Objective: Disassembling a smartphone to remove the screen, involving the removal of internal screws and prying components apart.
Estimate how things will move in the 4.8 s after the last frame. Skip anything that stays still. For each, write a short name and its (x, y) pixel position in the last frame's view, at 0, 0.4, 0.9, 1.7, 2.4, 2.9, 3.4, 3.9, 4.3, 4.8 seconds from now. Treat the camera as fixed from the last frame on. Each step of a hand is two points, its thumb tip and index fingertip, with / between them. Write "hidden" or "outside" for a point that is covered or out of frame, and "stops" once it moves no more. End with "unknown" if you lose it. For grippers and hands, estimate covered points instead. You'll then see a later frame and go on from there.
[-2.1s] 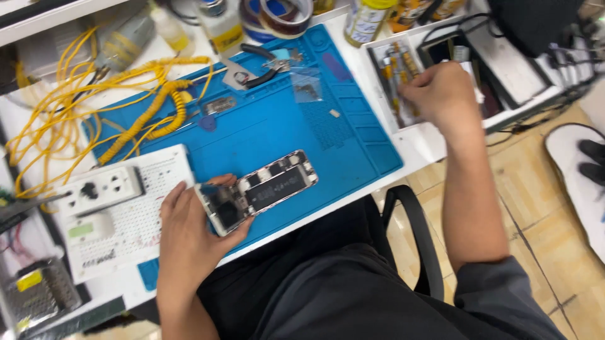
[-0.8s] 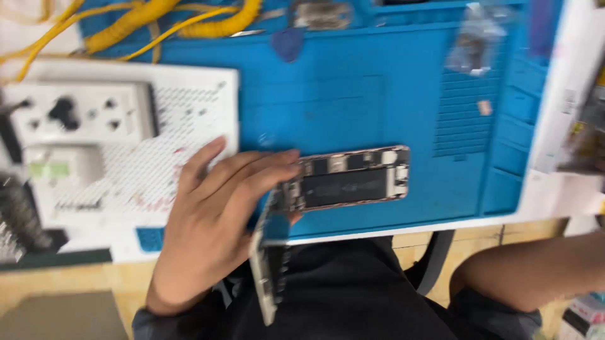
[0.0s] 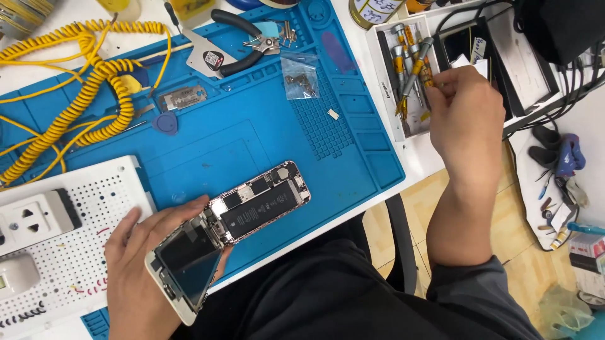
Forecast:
opened smartphone with white screen: (241, 215) (239, 217) (241, 217) (225, 225) (222, 226) (213, 228) (219, 231) (229, 226) (226, 227) (234, 221)
worn yellow-wrapped precision screwdriver: (424, 72) (469, 87) (451, 48) (236, 204) (221, 213) (209, 234) (210, 230) (212, 226) (221, 215) (319, 209)
silver and yellow precision screwdriver: (414, 76) (428, 85) (401, 80) stops
left hand: (226, 249)/(198, 206) (224, 248)/(196, 207) (226, 247)/(198, 208) (214, 247)/(187, 216) (217, 247)/(185, 215) (217, 254)/(187, 215) (225, 253)/(191, 213) (221, 251)/(189, 216) (220, 252)/(189, 217) (221, 249)/(193, 213)
right hand: (434, 90)/(436, 80) (486, 102)/(477, 90) (412, 72)/(451, 61) (241, 203)/(255, 192) (228, 207)/(223, 212) (213, 240)/(196, 240) (225, 231)/(210, 234) (217, 233)/(207, 228) (225, 215)/(218, 213) (295, 205)/(368, 157)

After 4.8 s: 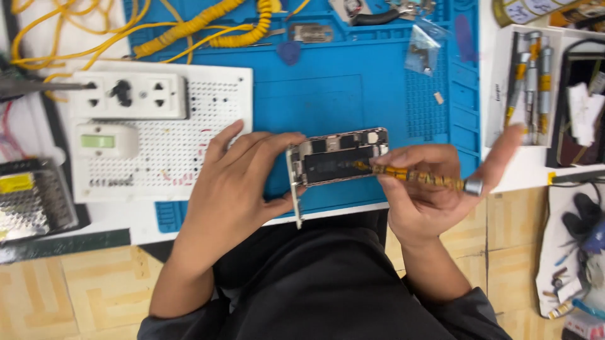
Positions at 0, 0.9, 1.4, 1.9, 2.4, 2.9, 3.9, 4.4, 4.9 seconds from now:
worn yellow-wrapped precision screwdriver: (418, 177) (463, 168) (453, 168) (477, 172) (472, 188) (338, 133) (331, 144) (328, 147) (330, 136)
right hand: (387, 167)/(503, 137) (453, 165)/(439, 146) (451, 158)/(437, 155) (458, 162)/(457, 163) (433, 169)/(445, 164) (331, 136)/(362, 127) (329, 163)/(342, 145) (321, 163)/(339, 141) (318, 145)/(349, 119)

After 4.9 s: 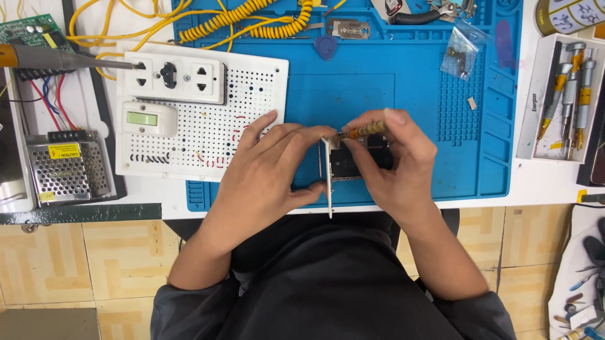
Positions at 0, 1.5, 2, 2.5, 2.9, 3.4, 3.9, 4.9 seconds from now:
opened smartphone with white screen: (348, 159) (354, 159) (356, 157) (356, 157) (357, 157) (358, 160) (349, 155) (342, 147)
worn yellow-wrapped precision screwdriver: (365, 130) (586, 127) (569, 114) (570, 112) (544, 136) (534, 184) (386, 148) (380, 109)
left hand: (326, 179)/(328, 136) (334, 171)/(326, 134) (333, 174)/(326, 133) (332, 174)/(326, 131) (333, 171)/(326, 131) (335, 179)/(327, 138) (338, 177)/(328, 133) (329, 162)/(328, 127)
right hand: (349, 140)/(390, 114) (547, 129)/(520, 128) (530, 114)/(510, 117) (526, 116)/(505, 121) (503, 143)/(494, 189) (509, 175)/(492, 165) (363, 149)/(422, 139) (358, 120)/(404, 84)

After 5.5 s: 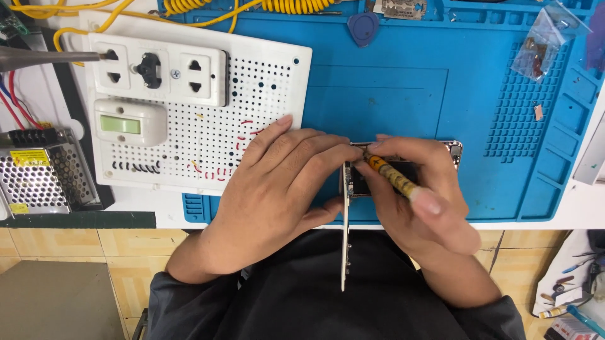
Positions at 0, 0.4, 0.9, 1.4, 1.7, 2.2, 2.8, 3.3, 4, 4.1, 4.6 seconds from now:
opened smartphone with white screen: (364, 178) (372, 181) (371, 190) (372, 193) (370, 190) (371, 192) (369, 191) (367, 188) (371, 192) stops
worn yellow-wrapped precision screwdriver: (392, 176) (402, 163) (401, 174) (404, 159) (411, 160) (424, 150) (414, 152) (407, 161) (404, 165) (414, 158) (431, 155)
left hand: (347, 188)/(351, 149) (344, 191)/(352, 154) (344, 199)/(351, 164) (346, 202)/(348, 162) (347, 203)/(345, 162) (345, 204)/(347, 163) (348, 206)/(347, 162) (343, 203)/(347, 157) stops
right hand: (362, 159)/(420, 189) (401, 172)/(456, 174) (386, 176)/(448, 189) (371, 166)/(438, 169) (378, 165)/(460, 168) (388, 155)/(492, 148) (383, 158)/(471, 156) (377, 166)/(449, 179) (378, 169)/(448, 176) (387, 165)/(465, 162) (394, 158)/(501, 156)

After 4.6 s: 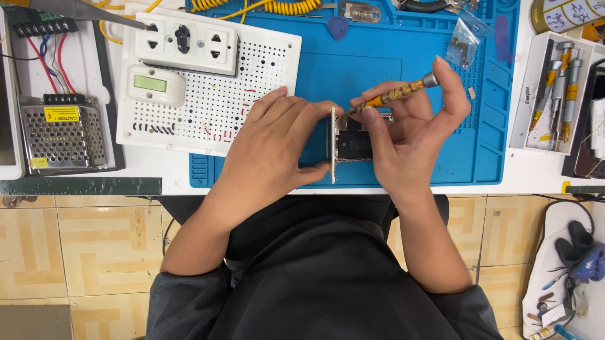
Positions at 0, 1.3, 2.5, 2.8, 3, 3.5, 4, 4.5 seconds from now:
worn yellow-wrapped precision screwdriver: (392, 95) (557, 110) (546, 107) (519, 141) (586, 138) (556, 93) stops
right hand: (366, 105)/(432, 69) (535, 102)/(505, 105) (516, 109)/(488, 121) (490, 146)/(479, 189) (555, 144)/(525, 160) (574, 113)/(580, 120) (339, 140)/(349, 131) (337, 133)/(344, 126)

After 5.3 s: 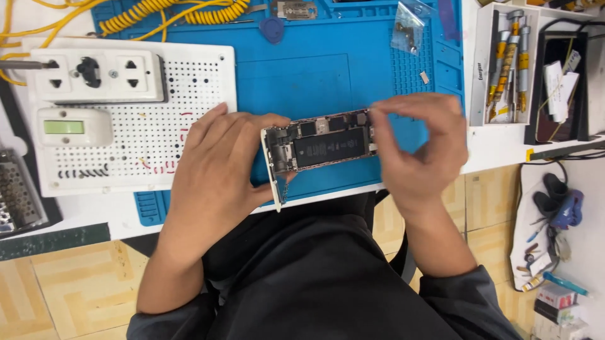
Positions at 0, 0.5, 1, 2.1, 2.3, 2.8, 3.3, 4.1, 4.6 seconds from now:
opened smartphone with white screen: (317, 146) (321, 142) (328, 140) (308, 147) stops
small silver metal connector cover plate: (371, 110) (451, 96) (425, 103) (419, 105) stops
right hand: (376, 105)/(396, 108) (453, 92)/(470, 95) (417, 117)/(432, 116) (300, 126)/(301, 124) (302, 124)/(303, 126) (308, 123)/(307, 123) (306, 132)/(302, 130) (304, 126)/(309, 126) (315, 124)/(314, 125)

